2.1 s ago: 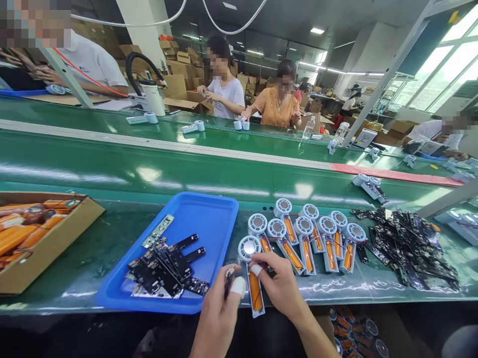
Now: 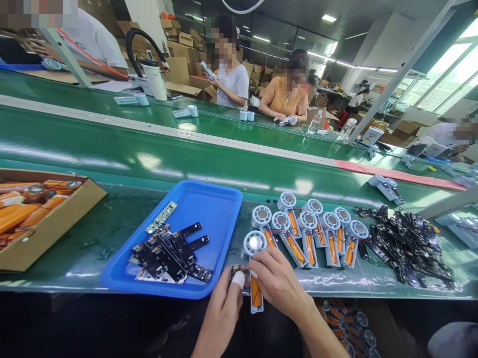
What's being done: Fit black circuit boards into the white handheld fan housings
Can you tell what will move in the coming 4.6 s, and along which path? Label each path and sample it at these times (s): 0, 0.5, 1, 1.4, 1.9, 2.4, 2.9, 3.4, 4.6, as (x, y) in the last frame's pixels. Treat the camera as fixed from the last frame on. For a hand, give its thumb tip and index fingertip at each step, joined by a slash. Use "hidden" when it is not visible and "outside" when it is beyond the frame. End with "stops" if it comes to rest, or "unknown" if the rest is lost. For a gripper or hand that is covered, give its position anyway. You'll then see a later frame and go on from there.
left hand: (238, 273)/(241, 270) (238, 277)/(244, 286) (233, 281)/(244, 282) (235, 279)/(242, 291) (228, 285)/(236, 264) (228, 282)/(236, 278) (237, 277)/(241, 277) (233, 280)/(238, 268) (223, 287)/(237, 259)
right hand: (254, 267)/(244, 270) (251, 267)/(249, 278) (252, 266)/(248, 276) (253, 268)/(242, 269) (270, 266)/(263, 255) (247, 266)/(242, 263) (248, 274)/(238, 272) (251, 268)/(242, 271) (261, 286)/(242, 290)

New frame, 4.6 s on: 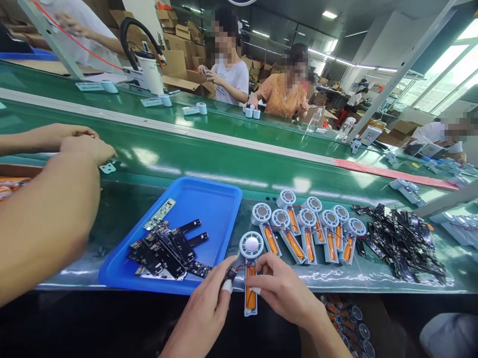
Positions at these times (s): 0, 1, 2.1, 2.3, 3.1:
black circuit board: (232, 273) (226, 281) (261, 296) (267, 293) (272, 278)
left hand: (224, 284)/(238, 256) (228, 281)/(239, 267) (228, 280)/(244, 272) (250, 285)/(248, 269) (248, 269)/(249, 253)
right hand: (262, 284)/(243, 287) (250, 267)/(244, 272) (251, 273)/(248, 267) (256, 273)/(254, 269) (261, 283)/(264, 263)

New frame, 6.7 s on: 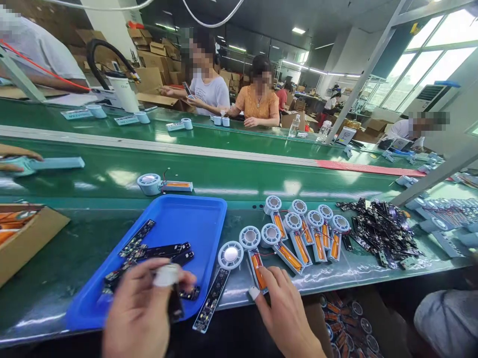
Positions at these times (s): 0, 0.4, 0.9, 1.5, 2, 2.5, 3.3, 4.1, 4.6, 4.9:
white handheld fan housing: (255, 259) (255, 259) (254, 260) (253, 273) (255, 274) (255, 274) (255, 274) (249, 276) stops
black circuit board: hidden (240, 270) (237, 278) (232, 290) (231, 294) (240, 284) (242, 283) (233, 283) (231, 290) (229, 283)
right hand: (263, 286)/(256, 269) (263, 260)/(253, 255) (260, 264)/(248, 265) (254, 280)/(241, 282) (253, 279)/(243, 281) (255, 278)/(246, 282) (252, 276)/(244, 280) (270, 280)/(263, 265) (255, 264)/(252, 258) (247, 269)/(236, 266)

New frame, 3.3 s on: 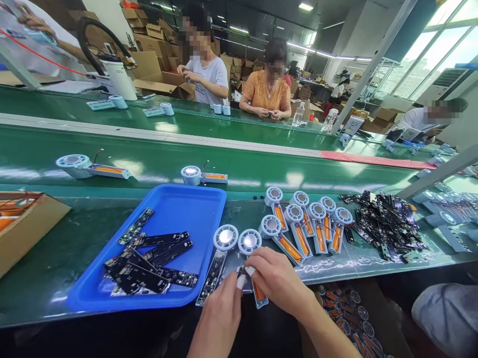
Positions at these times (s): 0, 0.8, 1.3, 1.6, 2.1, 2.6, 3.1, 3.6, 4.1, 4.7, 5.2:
black circuit board: (241, 272) (233, 271) (231, 278) (228, 272) (233, 272) (232, 271) (235, 272) (236, 277) (233, 274) (238, 272) (233, 271)
left hand: (237, 283)/(246, 286) (225, 280)/(234, 259) (225, 289)/(248, 269) (227, 279)/(232, 261) (228, 277)/(237, 265) (229, 275)/(233, 259) (231, 280)/(240, 263) (230, 278)/(243, 267) (219, 284)/(241, 258) (221, 288)/(245, 267) (227, 279)/(236, 263)
right hand: (252, 266)/(244, 270) (270, 270)/(263, 255) (254, 255)/(252, 249) (246, 259)/(235, 256) (248, 265)/(235, 265) (251, 264)/(245, 271) (248, 262)/(247, 272) (246, 264)/(237, 269) (261, 277)/(255, 284) (251, 262)/(244, 265) (251, 266)/(241, 270)

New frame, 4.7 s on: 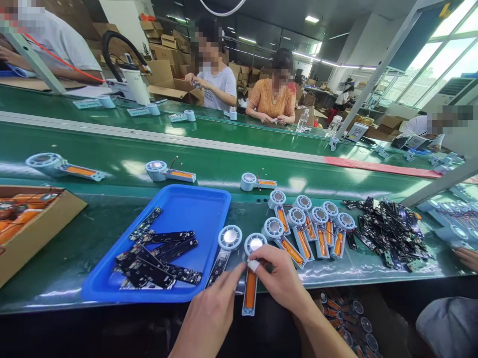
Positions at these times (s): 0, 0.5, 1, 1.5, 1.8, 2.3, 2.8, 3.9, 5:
black circuit board: (240, 272) (235, 271) (237, 273) (244, 268) (272, 288) (281, 295) (276, 271) (269, 288) (251, 280)
left hand: (224, 288)/(248, 268) (230, 279)/(239, 263) (230, 278)/(244, 264) (236, 279)/(248, 260) (244, 285)/(244, 265) (261, 275)/(259, 266) (245, 267)/(241, 250) (253, 277)/(255, 255) (245, 266)/(240, 248)
right hand: (253, 263)/(247, 266) (253, 267)/(243, 271) (249, 264)/(237, 262) (247, 266)/(240, 271) (258, 265)/(255, 262) (273, 271)/(270, 267) (266, 272)/(264, 254) (266, 265)/(268, 302) (255, 304)/(256, 256)

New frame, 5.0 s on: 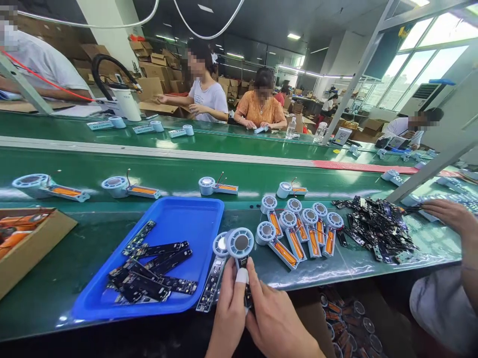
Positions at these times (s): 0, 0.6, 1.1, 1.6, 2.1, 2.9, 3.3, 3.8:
white handheld fan housing: (217, 266) (224, 265) (225, 263) (227, 260) stops
white handheld fan housing: (242, 266) (254, 257) stops
black circuit board: (211, 284) (222, 281) (226, 277) (226, 273) (224, 262) (213, 254) (211, 258) (211, 260)
black circuit board: (246, 283) (258, 267) (258, 268) (258, 267) (259, 268) stops
left hand: (239, 270)/(235, 254) (226, 301)/(228, 282) (231, 289)/(227, 269) (234, 285)/(229, 261) (235, 286)/(231, 258) (235, 282)/(225, 255) stops
right hand: (250, 306)/(248, 258) (264, 283)/(257, 255) (262, 281)/(255, 262) (261, 277)/(254, 257) (261, 277)/(254, 260) (259, 286)/(256, 265) stops

